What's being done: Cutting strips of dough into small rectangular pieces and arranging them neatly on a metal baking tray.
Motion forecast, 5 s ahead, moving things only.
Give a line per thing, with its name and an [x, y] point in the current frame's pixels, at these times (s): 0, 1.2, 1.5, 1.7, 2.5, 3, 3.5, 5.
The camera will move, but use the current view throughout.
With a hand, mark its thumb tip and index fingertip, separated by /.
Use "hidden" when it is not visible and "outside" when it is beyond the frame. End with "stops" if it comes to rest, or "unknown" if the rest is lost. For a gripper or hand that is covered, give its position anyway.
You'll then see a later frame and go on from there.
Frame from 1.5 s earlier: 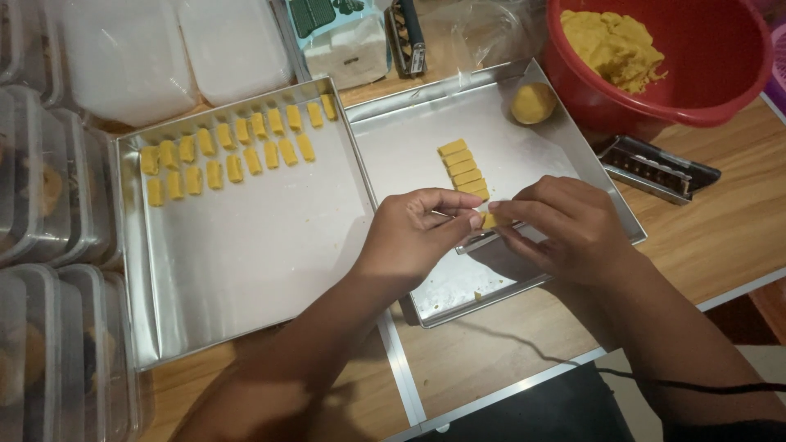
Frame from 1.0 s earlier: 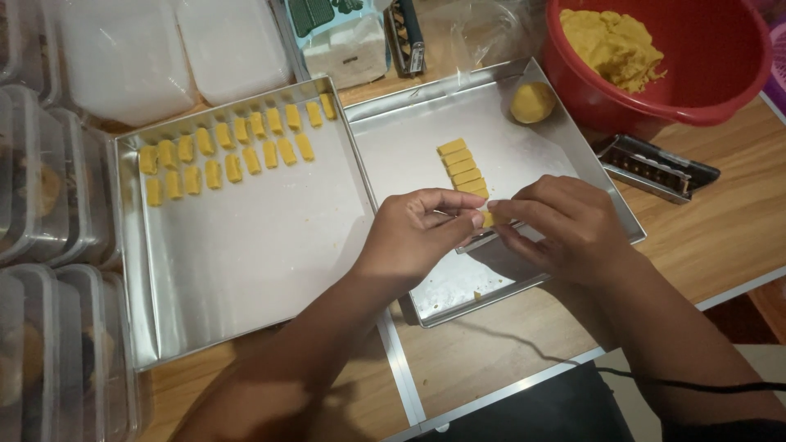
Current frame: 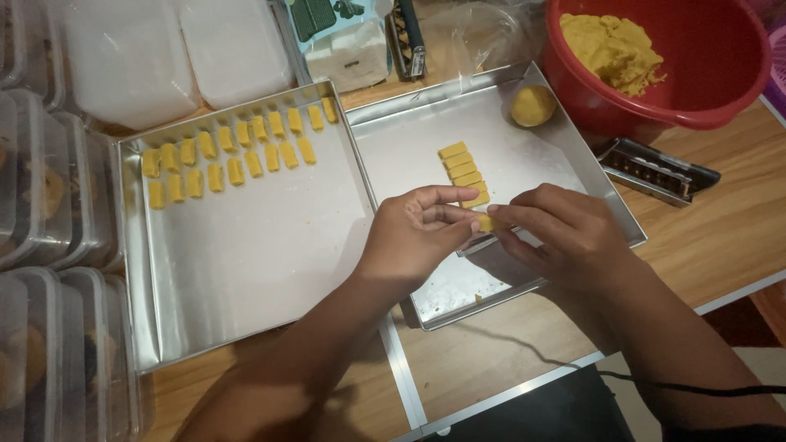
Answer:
rectangular yellow dough piece: [486, 223] [505, 235] [493, 230] [497, 229] [515, 228] [512, 213] [464, 170] [332, 140]
left hand: [475, 227]/[474, 195] [486, 237]/[483, 201] [484, 218]/[485, 197] [497, 237]/[492, 220] [499, 245]/[505, 203] [507, 237]/[501, 212] [467, 186]/[454, 174] [304, 121]/[310, 119]
right hand: [496, 226]/[492, 215] [486, 240]/[481, 228] [492, 232]/[487, 218] [497, 229]/[491, 215] [516, 221]/[521, 213] [510, 221]/[512, 206] [499, 231]/[519, 194] [503, 218]/[507, 208]

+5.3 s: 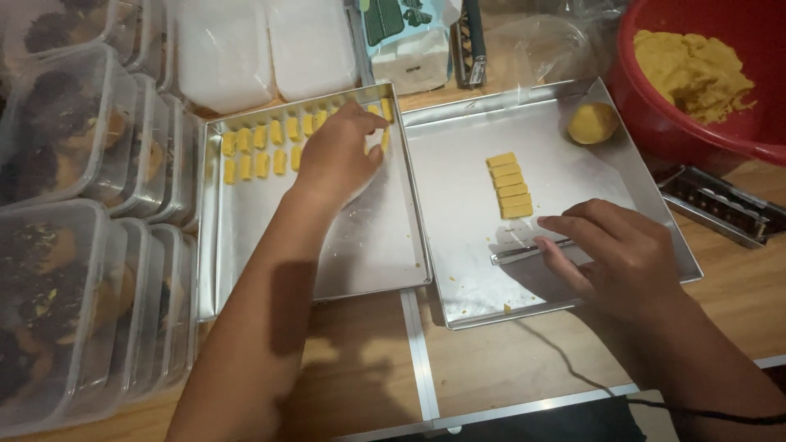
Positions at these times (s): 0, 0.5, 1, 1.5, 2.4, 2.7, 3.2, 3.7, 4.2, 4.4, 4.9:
metal spoon: [536, 249] [536, 249] [536, 249] [536, 249] [545, 244] [580, 217] [580, 229] [575, 227] [570, 226] [557, 226] [540, 229]
left hand: [374, 148]/[387, 127] [371, 157]/[372, 138] [379, 153]/[364, 149] [382, 146]/[367, 138] [467, 221]/[481, 202] [469, 241]/[483, 246] [469, 246]/[483, 251] [472, 250]/[486, 246] [473, 249]/[484, 248] [476, 247]/[487, 245] [478, 243]/[489, 238]
right hand: [540, 235]/[546, 225] [542, 233]/[547, 225] [543, 232]/[547, 223] [546, 232]/[550, 224] [544, 254]/[525, 255] [597, 230]/[567, 203] [590, 240]/[568, 224] [582, 235]/[560, 220] [577, 235]/[552, 212] [561, 235]/[529, 196] [540, 235]/[512, 214]

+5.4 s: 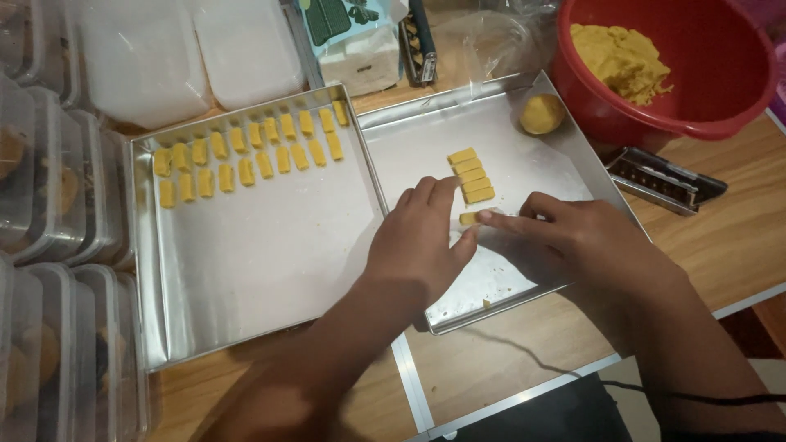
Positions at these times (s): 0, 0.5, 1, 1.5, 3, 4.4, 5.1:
metal spoon: [512, 218] [512, 216] [503, 222] [497, 227] [499, 229] [502, 228] [575, 128]
rectangular yellow dough piece: [473, 219] [431, 179] [327, 105] [330, 123] [347, 140] hidden [352, 142]
left hand: [473, 230]/[456, 182] [428, 181]/[436, 154] [319, 120]/[332, 82] [331, 127]/[335, 117] [359, 151]/[340, 126] [351, 133]/[339, 81] [435, 210]/[444, 195]
right hand: [519, 246]/[487, 219] [529, 227]/[497, 196] [537, 253]/[495, 209] [539, 262]/[492, 220] [538, 264]/[495, 220] [521, 244]/[499, 216] [555, 131]/[549, 122]

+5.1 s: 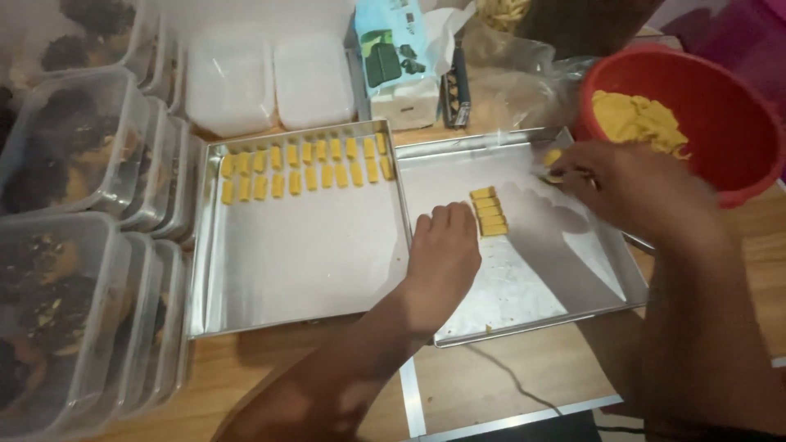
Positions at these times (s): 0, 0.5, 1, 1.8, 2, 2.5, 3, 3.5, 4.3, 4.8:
metal spoon: [580, 178] [563, 217] [550, 228] [537, 230] [534, 229] [529, 225] [523, 227] [521, 205] [518, 209] [517, 211]
rectangular yellow dough piece: [494, 231] [494, 231] [494, 231] [494, 231] [494, 231] [491, 226] [484, 230] [339, 156] hidden hidden
left hand: [450, 235]/[460, 223] [468, 243]/[459, 222] [476, 260]/[467, 234] [478, 260]/[471, 238] [478, 261]/[470, 237] [477, 258]/[463, 244] [473, 223]/[482, 215] [330, 159]/[343, 161] [215, 199]/[231, 195] [221, 202]/[228, 202]
right hand: [562, 179]/[559, 171] [544, 221]/[542, 224] [539, 233]/[530, 231] [532, 232]/[522, 234] [529, 234]/[517, 231] [526, 229]/[502, 223] [512, 233]/[485, 226] [511, 211]/[493, 192] [514, 216]/[495, 197] [515, 217]/[494, 198]

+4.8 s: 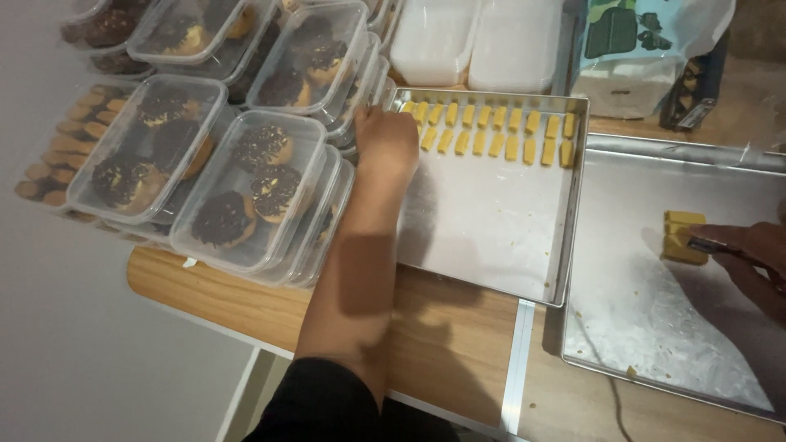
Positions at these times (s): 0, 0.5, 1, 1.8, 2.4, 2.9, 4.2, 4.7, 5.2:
metal spoon: [729, 252] [727, 251] [726, 253] [756, 250] [753, 253] [748, 253] outside outside [776, 278]
left hand: [399, 140]/[403, 142] [394, 147]/[407, 147] [393, 148]/[397, 121] [395, 96]/[408, 97] [389, 150]/[399, 109] [394, 146]/[392, 111] [594, 320]/[635, 315] [658, 319]/[638, 268] [660, 318]/[662, 258]
right hand: [723, 259]/[701, 226] [720, 257]/[696, 230] [718, 257]/[696, 230] [737, 255]/[733, 233] [732, 259]/[719, 234] [728, 260]/[718, 233] [766, 270]/[760, 258] [754, 281]/[769, 281] [747, 280]/[740, 273]

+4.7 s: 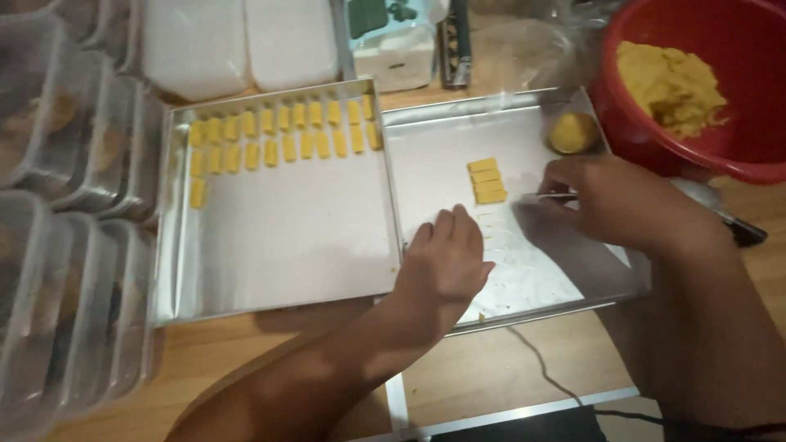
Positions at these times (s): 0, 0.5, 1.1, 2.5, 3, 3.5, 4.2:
metal spoon: [562, 196] [547, 199] [539, 201] [522, 204] [515, 198] stops
rectangular yellow dough piece: [490, 196] [490, 196] [490, 196] [472, 201] [449, 188] hidden hidden
left hand: [489, 262]/[459, 225] [489, 262]/[473, 210] [490, 266]/[473, 217] [462, 210]/[456, 171] [441, 196]/[457, 177] [173, 161]/[201, 167] [195, 183]/[207, 179]
right hand: [533, 208]/[545, 202] [531, 208]/[527, 202] [530, 207]/[518, 202] [510, 216]/[478, 199] [515, 216]/[485, 183] [509, 201]/[482, 177] [507, 198]/[482, 181]

